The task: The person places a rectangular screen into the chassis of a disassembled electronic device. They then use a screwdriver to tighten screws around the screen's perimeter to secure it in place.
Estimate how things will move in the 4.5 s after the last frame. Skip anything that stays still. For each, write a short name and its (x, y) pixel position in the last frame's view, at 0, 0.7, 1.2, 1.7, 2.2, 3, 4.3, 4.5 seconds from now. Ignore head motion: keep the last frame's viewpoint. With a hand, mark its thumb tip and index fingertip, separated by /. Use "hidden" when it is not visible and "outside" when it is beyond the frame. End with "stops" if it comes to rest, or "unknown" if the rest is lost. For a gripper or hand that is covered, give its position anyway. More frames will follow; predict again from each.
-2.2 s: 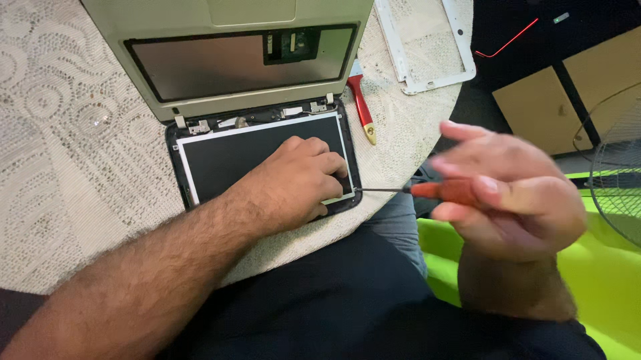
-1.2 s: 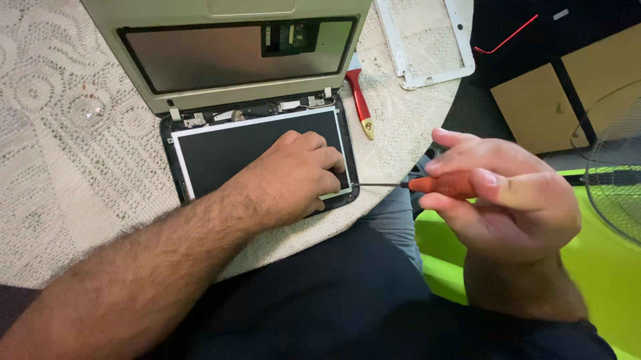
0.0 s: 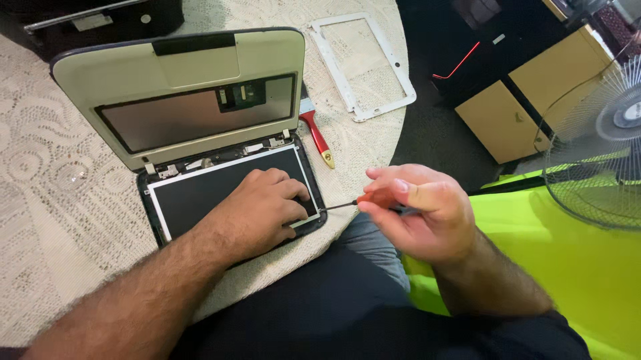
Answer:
orange-handled screwdriver: (369, 200) (367, 201) (363, 202) (429, 135) (401, 108) (401, 115) (412, 152) (412, 152)
left hand: (291, 235)/(302, 222) (290, 232)/(298, 220) (291, 232)/(299, 221) (295, 231)/(297, 216) (296, 225)/(292, 215) (295, 200)/(299, 179) (287, 180)/(285, 176) (288, 181)/(286, 178)
right hand: (359, 208)/(373, 199) (364, 212)/(375, 199) (366, 220)/(397, 188) (440, 138)/(488, 128) (413, 113)/(441, 104) (419, 114)/(446, 106) (435, 153)/(468, 129) (433, 152)/(469, 128)

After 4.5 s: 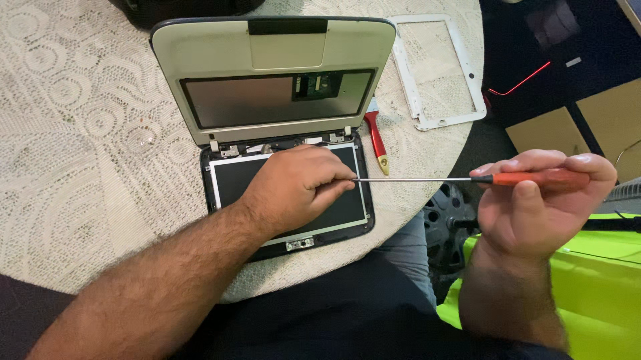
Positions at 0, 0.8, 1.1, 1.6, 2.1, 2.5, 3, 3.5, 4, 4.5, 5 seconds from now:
orange-handled screwdriver: (496, 179) (507, 192) (470, 164) (210, 147) (196, 144) (190, 138) (191, 139) (184, 141) (106, 146) (152, 153) (118, 147)
left hand: (353, 185)/(350, 182) (345, 221)/(310, 188) (274, 257)/(259, 237) (265, 252)/(231, 199) (264, 252)/(231, 198) stops
right hand: (524, 184)/(573, 165) (549, 211)/(535, 185) (516, 181)/(496, 144) (244, 136)/(237, 83) (229, 148)/(196, 94) (220, 128)/(196, 83) (223, 132)/(196, 86) (217, 138)/(181, 90) (127, 143)/(104, 100) (138, 171)/(163, 141) (139, 143)/(113, 122)

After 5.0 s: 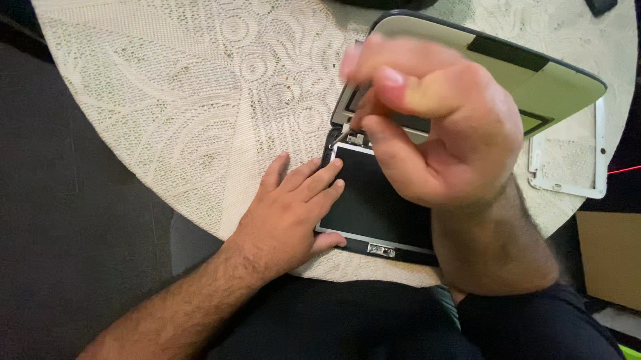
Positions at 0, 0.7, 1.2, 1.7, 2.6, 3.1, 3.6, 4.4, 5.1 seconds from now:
orange-handled screwdriver: (363, 112) (377, 105) (395, 121) (381, 130) (503, 292) (477, 282) (477, 287) (474, 281) (468, 278)
left hand: (340, 245)/(341, 186) (340, 243)/(341, 185) (340, 244)/(342, 185) (338, 243)/(340, 187) (341, 240)/(341, 186) (354, 227)/(346, 172) (323, 147)/(323, 103) (332, 133)/(328, 91) (332, 135)/(330, 112)
right hand: (369, 114)/(390, 91) (379, 101)/(388, 89) (346, 121)/(393, 118) (343, 114)/(380, 136) (459, 277)/(461, 262) (447, 267)/(446, 258) (445, 269)/(449, 269) (440, 268)/(447, 268) (439, 266)/(443, 267)

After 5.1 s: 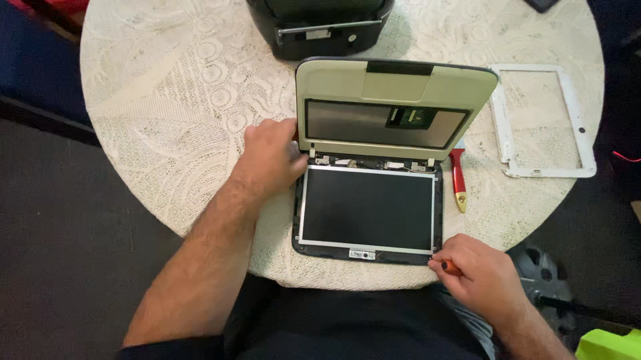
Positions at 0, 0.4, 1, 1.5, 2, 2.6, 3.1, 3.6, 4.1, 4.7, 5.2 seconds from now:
orange-handled screwdriver: (453, 267) (452, 267) (452, 267) (548, 290) (485, 241) (457, 227) stops
left hand: (306, 158)/(302, 140) (303, 159)/(300, 132) (308, 167)/(293, 144) (314, 164)/(297, 137) (304, 146)/(296, 134) (301, 148)/(290, 132) (308, 148)/(291, 135) (306, 154)/(291, 144) (306, 152)/(290, 146) (309, 155)/(284, 154) (308, 149)/(290, 151)
right hand: (432, 263)/(438, 264) (432, 262)/(440, 265) (438, 262)/(444, 261) (515, 353)/(513, 313) (474, 283)/(468, 269) (444, 281)/(449, 242) (412, 216)/(431, 169) (406, 209)/(431, 168) (428, 196)/(436, 168) (434, 203)/(434, 168) (444, 179)/(432, 173)

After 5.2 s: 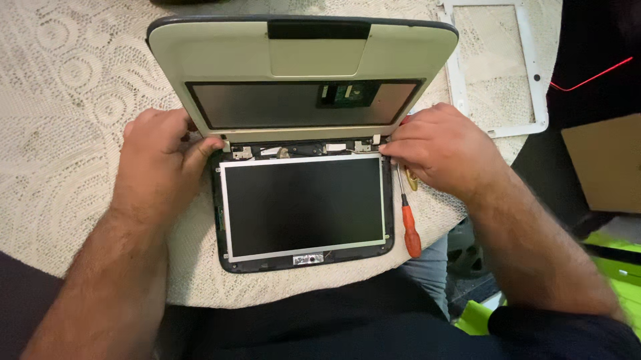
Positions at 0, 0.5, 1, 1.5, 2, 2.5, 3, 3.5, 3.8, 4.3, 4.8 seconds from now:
left hand: (222, 139)/(199, 143) (217, 144)/(172, 129) (364, 225)/(365, 165) (358, 224)/(359, 153) (359, 225)/(361, 149) (358, 225)/(362, 150) (358, 225)/(361, 152) (357, 226)/(361, 149) (358, 227)/(360, 150) (353, 229)/(358, 155) (350, 231)/(354, 159)
right hand: (393, 156)/(380, 150) (388, 165)/(378, 155) (390, 170)/(380, 158) (396, 161)/(384, 161) (394, 171)/(386, 158) (395, 172)/(392, 147) (390, 178)/(386, 157) (400, 159)/(400, 164) (393, 163)/(380, 158) (392, 177)/(391, 163) (392, 158)/(396, 164)

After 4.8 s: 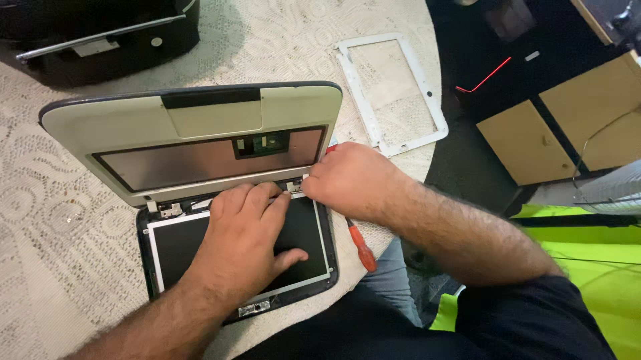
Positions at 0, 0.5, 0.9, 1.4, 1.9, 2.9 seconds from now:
left hand: (301, 265)/(287, 198) (301, 265)/(287, 196) (301, 265)/(287, 196) (301, 265)/(287, 198) (304, 263)/(287, 196) (296, 262)/(261, 203)
right hand: (325, 188)/(329, 193) (316, 189)/(323, 191) (316, 191)/(323, 192) (330, 178)/(335, 190) (322, 195)/(314, 191) (328, 203)/(318, 193)

